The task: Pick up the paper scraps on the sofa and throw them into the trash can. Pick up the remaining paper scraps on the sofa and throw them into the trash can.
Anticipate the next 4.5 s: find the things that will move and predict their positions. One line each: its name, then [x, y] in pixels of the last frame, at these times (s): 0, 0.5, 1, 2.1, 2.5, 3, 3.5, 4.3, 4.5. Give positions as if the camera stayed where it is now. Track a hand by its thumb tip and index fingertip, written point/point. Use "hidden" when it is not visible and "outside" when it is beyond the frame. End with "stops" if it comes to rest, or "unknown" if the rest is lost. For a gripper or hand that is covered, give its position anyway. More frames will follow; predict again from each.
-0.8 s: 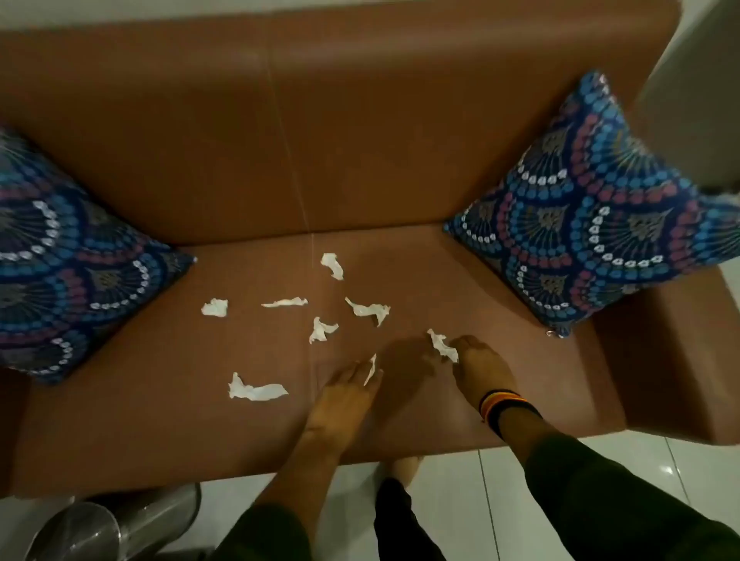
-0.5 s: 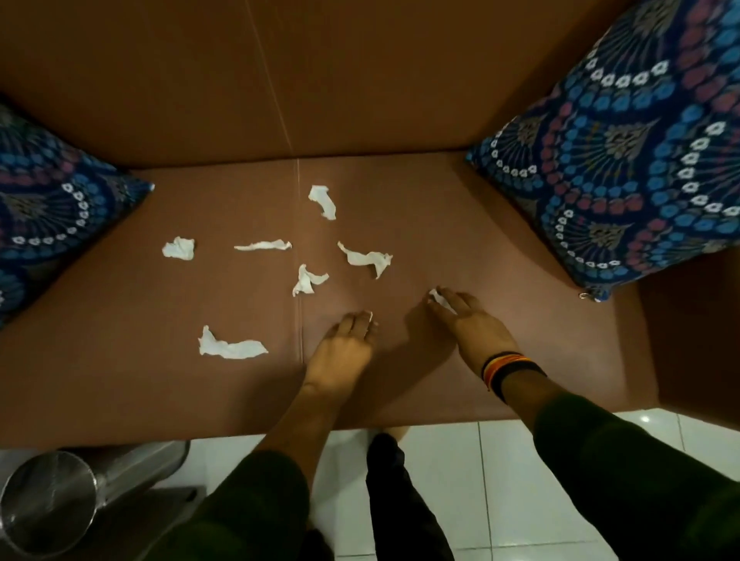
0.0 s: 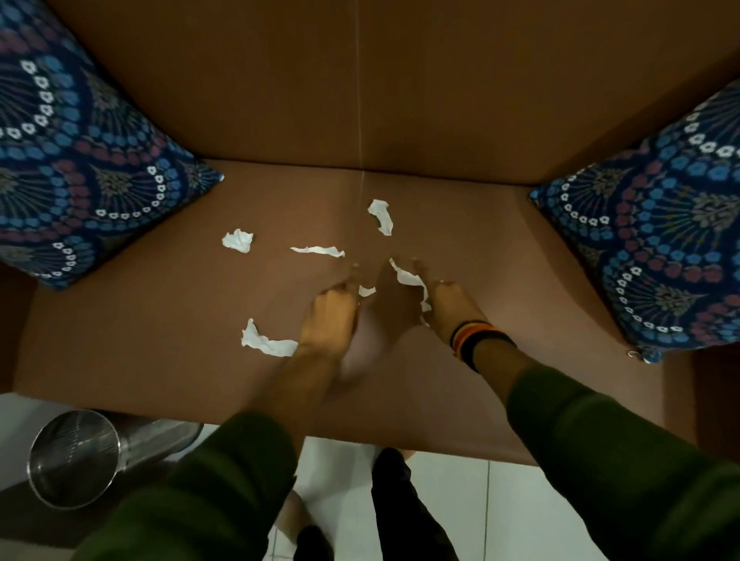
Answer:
white paper scrap: [410, 280] [399, 315] [125, 398] hidden hidden hidden hidden hidden hidden
white paper scrap: [365, 291] [345, 321] [99, 423] hidden hidden hidden hidden hidden hidden
white paper scrap: [266, 341] [266, 341] [266, 341] [266, 341] [252, 337] hidden hidden hidden hidden
white paper scrap: [238, 241] [238, 241] [238, 241] [238, 241] [238, 241] [254, 244] [363, 226] hidden hidden
white paper scrap: [318, 250] [318, 250] [318, 250] [318, 250] [318, 250] [315, 250] [380, 240] [224, 323] [85, 402]
white paper scrap: [380, 216] [380, 216] [380, 216] [380, 216] [380, 216] [380, 216] [380, 216] [197, 317] [72, 397]
left hand: [345, 302]/[352, 259] [325, 329]/[331, 316] [72, 448]/[88, 427] [94, 431]/[80, 389] [207, 332]/[206, 291] [240, 252]/[250, 240] [346, 223]/[361, 218] [174, 327]/[185, 311] [41, 419]/[48, 408]
right hand: [429, 309]/[416, 270] [409, 331]/[400, 330] [160, 399]/[153, 404] [172, 417]/[148, 371] [262, 359]/[250, 339] [324, 258]/[311, 231] [392, 239]/[390, 239] [235, 325]/[224, 320] [92, 404]/[74, 403]

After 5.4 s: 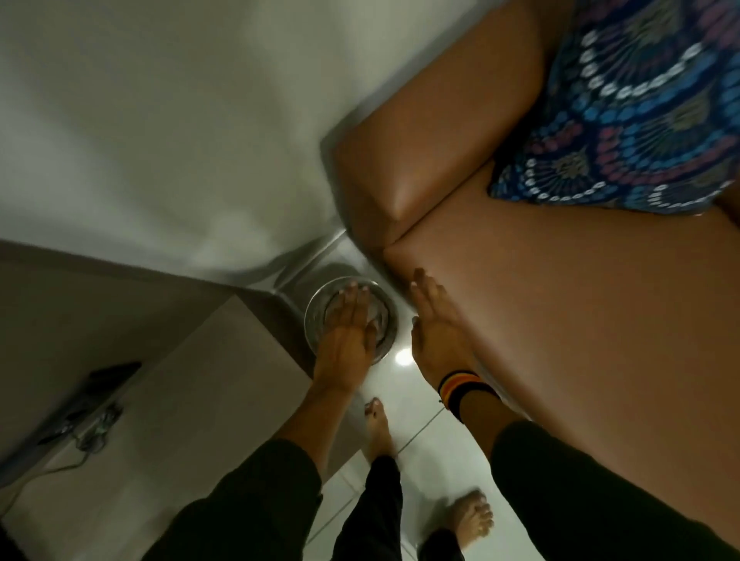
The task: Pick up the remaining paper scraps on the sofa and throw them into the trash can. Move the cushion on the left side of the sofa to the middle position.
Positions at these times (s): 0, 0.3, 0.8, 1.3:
blue patterned cushion: [636, 110] [636, 110] [639, 79] outside
left hand: [374, 321]/[364, 289] [525, 237]/[501, 187] [679, 82]/[586, 65] outside
right hand: [421, 320]/[418, 279] [590, 244]/[640, 202] outside outside

